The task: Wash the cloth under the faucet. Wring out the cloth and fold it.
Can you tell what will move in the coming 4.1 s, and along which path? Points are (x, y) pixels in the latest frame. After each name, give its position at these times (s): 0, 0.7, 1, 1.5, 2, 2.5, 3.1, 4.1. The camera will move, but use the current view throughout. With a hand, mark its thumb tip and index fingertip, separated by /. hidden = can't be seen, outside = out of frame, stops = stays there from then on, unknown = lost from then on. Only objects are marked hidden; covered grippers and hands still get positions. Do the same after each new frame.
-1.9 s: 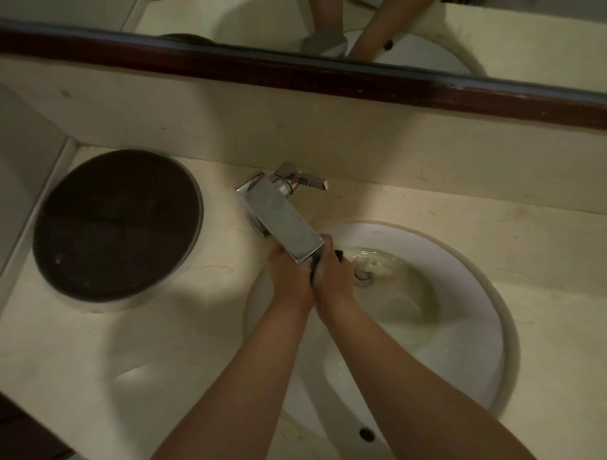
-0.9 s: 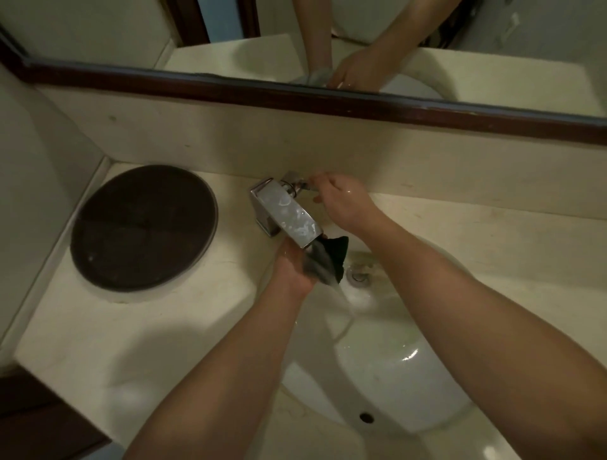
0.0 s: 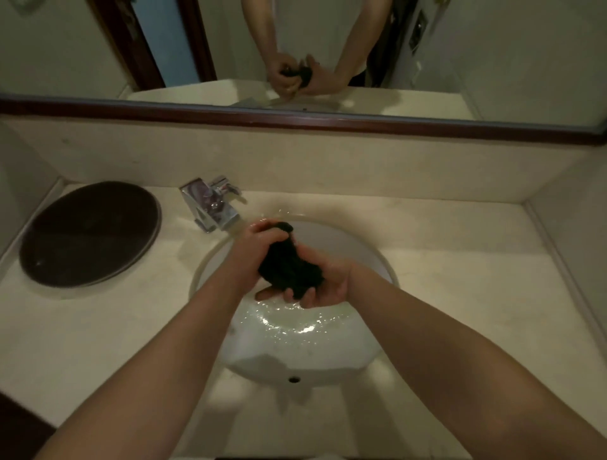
dark green cloth: (287, 266) (276, 253) (266, 244) (265, 247) (266, 250) (265, 216) (294, 190) (272, 217)
left hand: (287, 234)/(290, 230) (264, 233)/(256, 232) (282, 266)/(258, 223) (260, 230)/(262, 224) (258, 266)/(253, 268) (262, 250)/(249, 187) (294, 165)/(286, 163) (287, 246)/(268, 229)
right hand: (286, 250)/(260, 279) (271, 273)/(284, 273) (250, 259)/(270, 260) (253, 276)/(273, 263) (271, 255)/(278, 252) (275, 206)/(281, 236) (274, 194)/(284, 206) (270, 194)/(291, 213)

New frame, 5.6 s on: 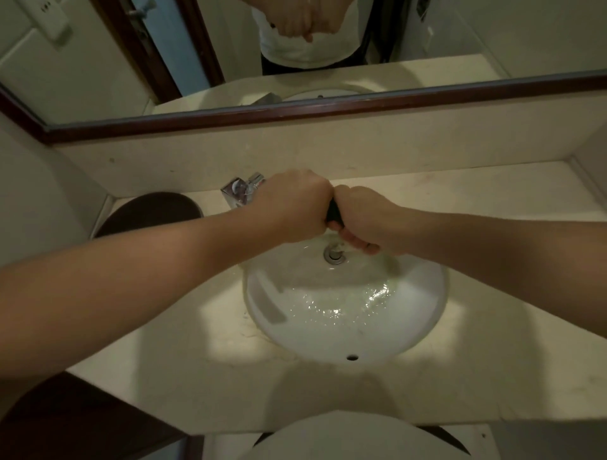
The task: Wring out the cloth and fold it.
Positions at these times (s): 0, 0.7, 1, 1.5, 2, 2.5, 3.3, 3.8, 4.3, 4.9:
dark green cloth: (333, 212) (308, 234) (318, 249) (306, 268) (274, 274) (204, 308) (192, 344) (182, 337) (176, 331) (162, 251)
left hand: (320, 207)/(318, 206) (324, 256)/(308, 247) (318, 261)/(320, 250) (313, 261)/(311, 257) (229, 241)/(231, 256) (132, 259)/(147, 262) (171, 390)/(177, 378) (142, 342)/(136, 347) (164, 345)/(170, 336) (135, 263)/(134, 264)
right hand: (335, 202)/(335, 227) (309, 211)/(327, 229) (321, 237)/(333, 256) (312, 246)/(308, 264) (289, 254)/(302, 255) (234, 291)/(239, 285) (230, 353)/(226, 349) (202, 313)/(219, 307) (189, 336)/(186, 327) (154, 215)/(170, 205)

